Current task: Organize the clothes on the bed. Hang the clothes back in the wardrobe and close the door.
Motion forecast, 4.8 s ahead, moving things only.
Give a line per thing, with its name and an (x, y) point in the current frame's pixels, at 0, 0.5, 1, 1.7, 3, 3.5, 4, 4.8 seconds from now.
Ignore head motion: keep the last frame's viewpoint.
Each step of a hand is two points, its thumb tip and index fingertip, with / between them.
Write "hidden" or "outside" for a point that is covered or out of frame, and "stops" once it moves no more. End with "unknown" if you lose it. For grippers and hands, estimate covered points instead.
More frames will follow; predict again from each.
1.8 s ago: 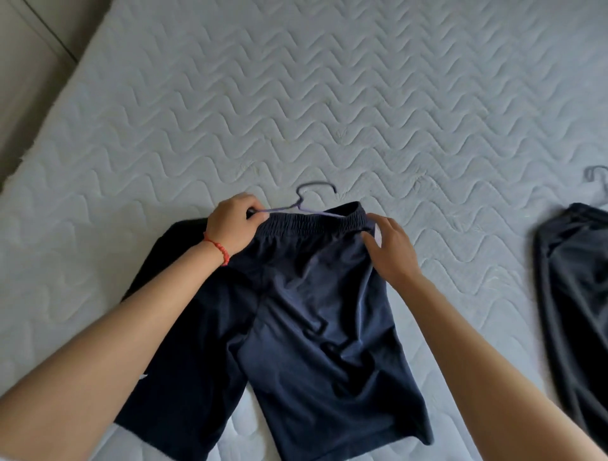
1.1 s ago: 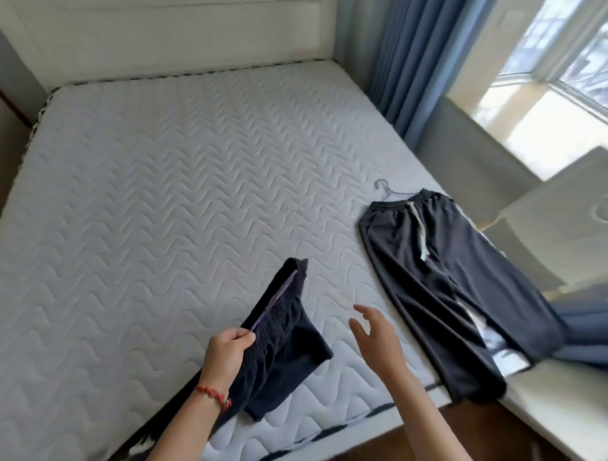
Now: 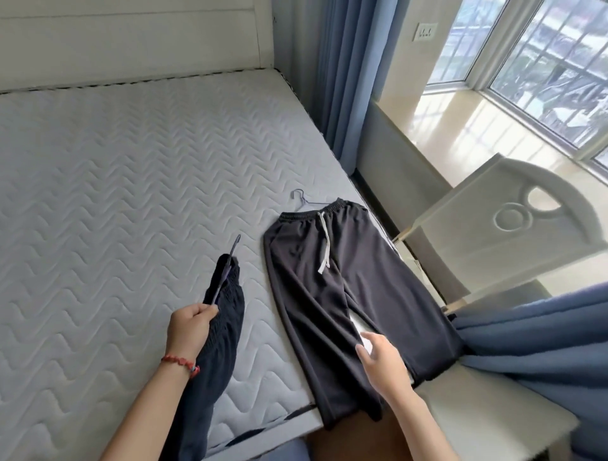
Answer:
navy shorts on purple hanger: (209, 356) (277, 275) (308, 252) (312, 245) outside hidden hidden hidden
dark drawstring pants on purple hanger: (350, 295) (350, 295) (350, 295) (352, 282) (254, 338) outside outside outside
left hand: (217, 305)/(219, 313) (271, 235)/(275, 240) (295, 226)/(298, 231) (300, 229)/(307, 226) outside unknown
right hand: (358, 343)/(361, 330) (360, 240)/(358, 235) (337, 201)/(336, 200) (329, 205)/(330, 204) (138, 328)/(159, 339) unknown

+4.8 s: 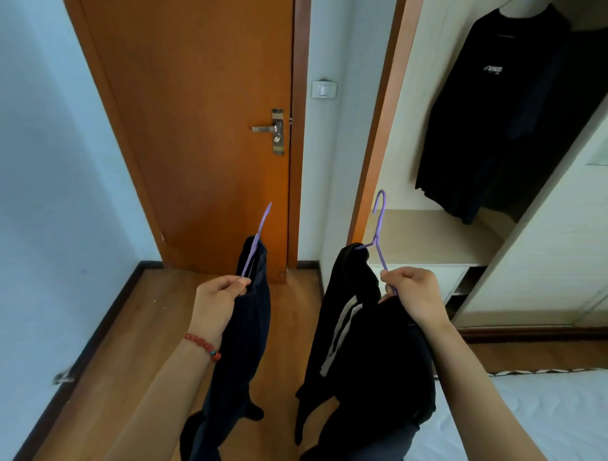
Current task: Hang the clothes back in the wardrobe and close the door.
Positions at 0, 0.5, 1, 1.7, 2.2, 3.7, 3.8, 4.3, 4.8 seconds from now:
navy shorts on purple hanger: (236, 356) (310, 245) (350, 225) (419, 182) (435, 138) (487, 54) (488, 45) (459, 46) (447, 43)
dark drawstring pants on purple hanger: (371, 371) (373, 264) (400, 241) (484, 193) (504, 145) (523, 68) (518, 62) (500, 60) (468, 70)
left hand: (245, 277)/(256, 280) (320, 208)/(323, 212) (377, 194)/(375, 196) (436, 144)/(438, 144) (455, 96)/(459, 92) (483, 10)/(489, 9) outside outside outside
right hand: (380, 270)/(385, 290) (396, 220)/(398, 228) (458, 222)/(448, 226) (519, 165)/(513, 168) (536, 101)/(531, 110) outside/(539, 3) outside outside (489, 6)/(485, 13)

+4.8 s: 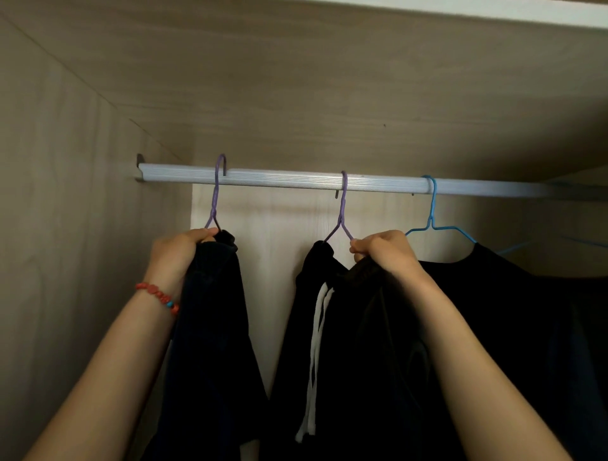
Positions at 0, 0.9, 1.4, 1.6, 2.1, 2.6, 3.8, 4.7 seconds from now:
navy shorts on purple hanger: (209, 356) (193, 372) (217, 355) (220, 366) (227, 355) (237, 358) (351, 290) (351, 290)
black logo T-shirt on blue hanger: (494, 318) (494, 318) (494, 318) (494, 318) (494, 318) (494, 318) (496, 349) (514, 360)
dark gray shirt on blue hanger: (584, 342) (584, 342) (584, 342) (584, 342) (584, 342) (584, 342) outside outside
left hand: (218, 228)/(215, 228) (222, 253)/(223, 258) (233, 218)/(239, 217) (240, 233)/(240, 235) (236, 235)/(240, 244) (240, 233)/(240, 236) (481, 215)/(445, 237) (485, 250)/(487, 253)
right hand: (352, 247)/(351, 257) (346, 245)/(346, 255) (348, 244)/(350, 257) (351, 245)/(350, 257) (355, 243)/(359, 257) (521, 196)/(510, 197) (603, 249)/(601, 252) (558, 247)/(555, 244)

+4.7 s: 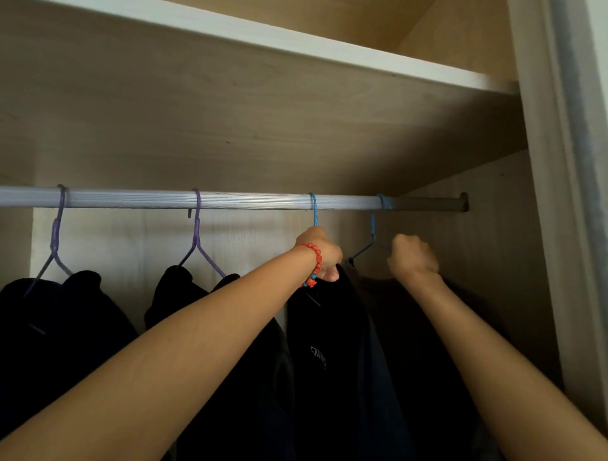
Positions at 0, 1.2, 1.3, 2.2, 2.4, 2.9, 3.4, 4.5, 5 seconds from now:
navy shorts on purple hanger: (62, 347) (62, 347) (62, 347) outside outside outside outside outside outside
black logo T-shirt on blue hanger: (337, 371) (305, 386) (302, 392) (306, 413) (304, 414) (305, 419) outside stops
dark gray shirt on blue hanger: (427, 366) (408, 378) (410, 382) (425, 379) stops
white sliding wardrobe door: (581, 219) (581, 219) (581, 219) hidden hidden hidden hidden (596, 232) outside
left hand: (334, 261)/(331, 264) (311, 250)/(294, 269) (293, 244)/(279, 261) (73, 254)/(48, 302) (77, 274)/(58, 292) outside outside (61, 281)/(62, 294) (10, 331)/outside
right hand: (397, 252)/(397, 250) (391, 255)/(390, 254) (381, 249)/(382, 251) (305, 275)/(309, 287) (307, 276)/(313, 291) (311, 271)/(312, 289) (319, 262)/(315, 263) (577, 370)/outside (525, 395)/(600, 316)

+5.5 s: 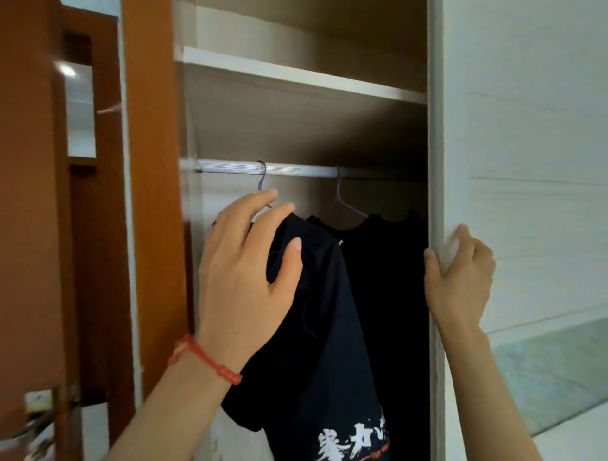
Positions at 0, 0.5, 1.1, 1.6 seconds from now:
white sliding wardrobe door: (523, 247) (464, 244) (377, 253) (383, 254)
left hand: (292, 232)/(286, 202) (151, 215)/(142, 185) (147, 225)/(138, 190) (148, 225)/(138, 190)
right hand: (429, 250)/(462, 226) (340, 262)/(359, 236) (224, 286)/(231, 252) (220, 286)/(225, 252)

